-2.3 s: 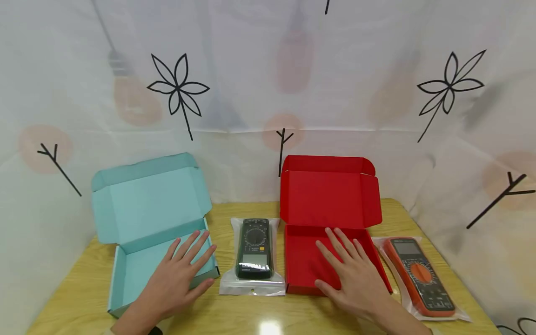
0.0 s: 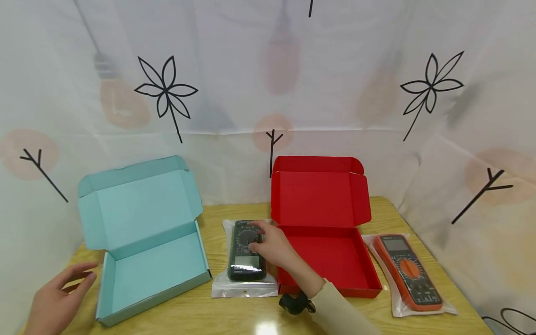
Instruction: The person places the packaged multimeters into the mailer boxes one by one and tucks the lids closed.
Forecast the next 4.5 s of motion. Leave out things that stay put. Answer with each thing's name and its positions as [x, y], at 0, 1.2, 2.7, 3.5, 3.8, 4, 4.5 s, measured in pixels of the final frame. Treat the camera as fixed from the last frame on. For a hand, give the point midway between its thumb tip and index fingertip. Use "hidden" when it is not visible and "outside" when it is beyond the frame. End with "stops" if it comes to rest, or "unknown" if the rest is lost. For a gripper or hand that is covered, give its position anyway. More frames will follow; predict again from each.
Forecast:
bagged dark green multimeter: [247, 251] [242, 248] [240, 250] [235, 244] [232, 240] [227, 238] [214, 231]
left hand: [101, 268] [110, 272] [112, 273] [115, 272] [115, 271] [115, 271] [118, 268]
right hand: [255, 235] [239, 243] [244, 243] [241, 236] [237, 233] [233, 231] [219, 225]

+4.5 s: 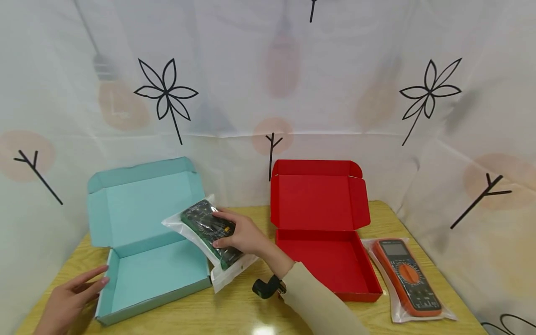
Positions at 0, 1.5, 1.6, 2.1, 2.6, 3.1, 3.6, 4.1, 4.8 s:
bagged dark green multimeter: [213, 234] [165, 242] [165, 243] [166, 259] [162, 265] stops
light blue mailer box: [152, 244] [161, 236] stops
left hand: [114, 271] [126, 264] [126, 264] [125, 262] [125, 262] [125, 262] [125, 263] [126, 262] [114, 254]
right hand: [218, 228] [171, 247] [171, 250] [170, 263] [169, 264] [169, 266] [168, 265] [169, 253] [197, 231]

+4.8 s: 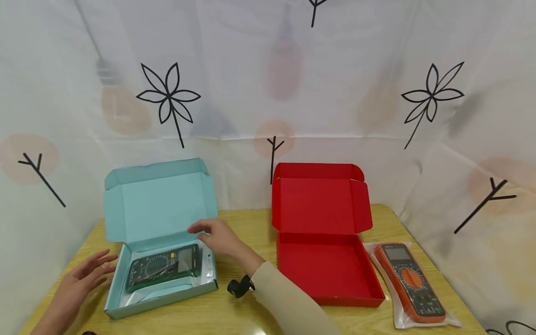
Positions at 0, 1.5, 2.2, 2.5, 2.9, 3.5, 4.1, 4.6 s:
light blue mailer box: [164, 239] [164, 239] [164, 238] [163, 238] [163, 238] [161, 241] [156, 258] [158, 261]
left hand: [116, 257] [114, 235] [119, 235] [121, 235] [123, 235] [120, 241] [114, 244] [116, 252]
right hand: [199, 234] [222, 215] [218, 217] [214, 219] [213, 219] [215, 225] stops

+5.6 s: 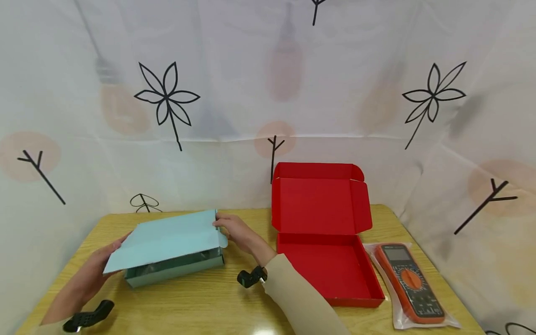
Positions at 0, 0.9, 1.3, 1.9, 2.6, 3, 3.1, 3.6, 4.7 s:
light blue mailer box: [172, 247] [180, 246] stops
left hand: [134, 237] [144, 241] [146, 240] [149, 241] [146, 246] [143, 254] [142, 258] [140, 268] [138, 277]
right hand: [219, 220] [222, 221] [223, 220] [222, 222] [224, 223] [223, 227] [223, 230] [225, 238] [223, 240]

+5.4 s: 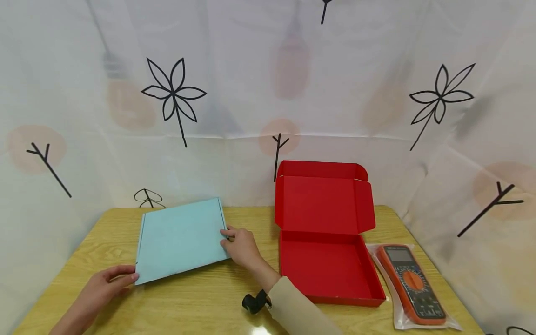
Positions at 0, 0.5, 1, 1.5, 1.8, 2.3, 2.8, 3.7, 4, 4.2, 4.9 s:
left hand: [143, 273] [146, 261] [152, 260] [151, 261] [150, 260] [151, 260] [150, 260] [149, 258] [149, 258] [149, 260] [153, 262]
right hand: [227, 238] [227, 238] [229, 238] [235, 242] [235, 244] stops

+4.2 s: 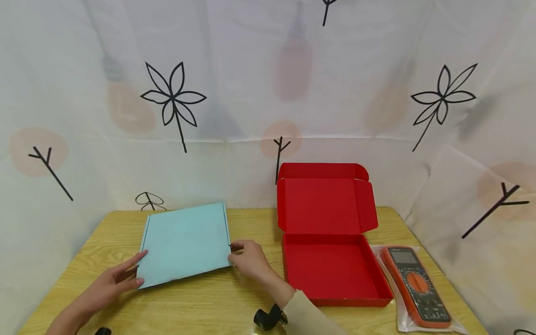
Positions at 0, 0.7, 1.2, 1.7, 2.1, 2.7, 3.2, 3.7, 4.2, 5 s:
right hand: [235, 253] [237, 250] [232, 247] [228, 248] [228, 247] [227, 246] [227, 245] [228, 245] [227, 245] [232, 235]

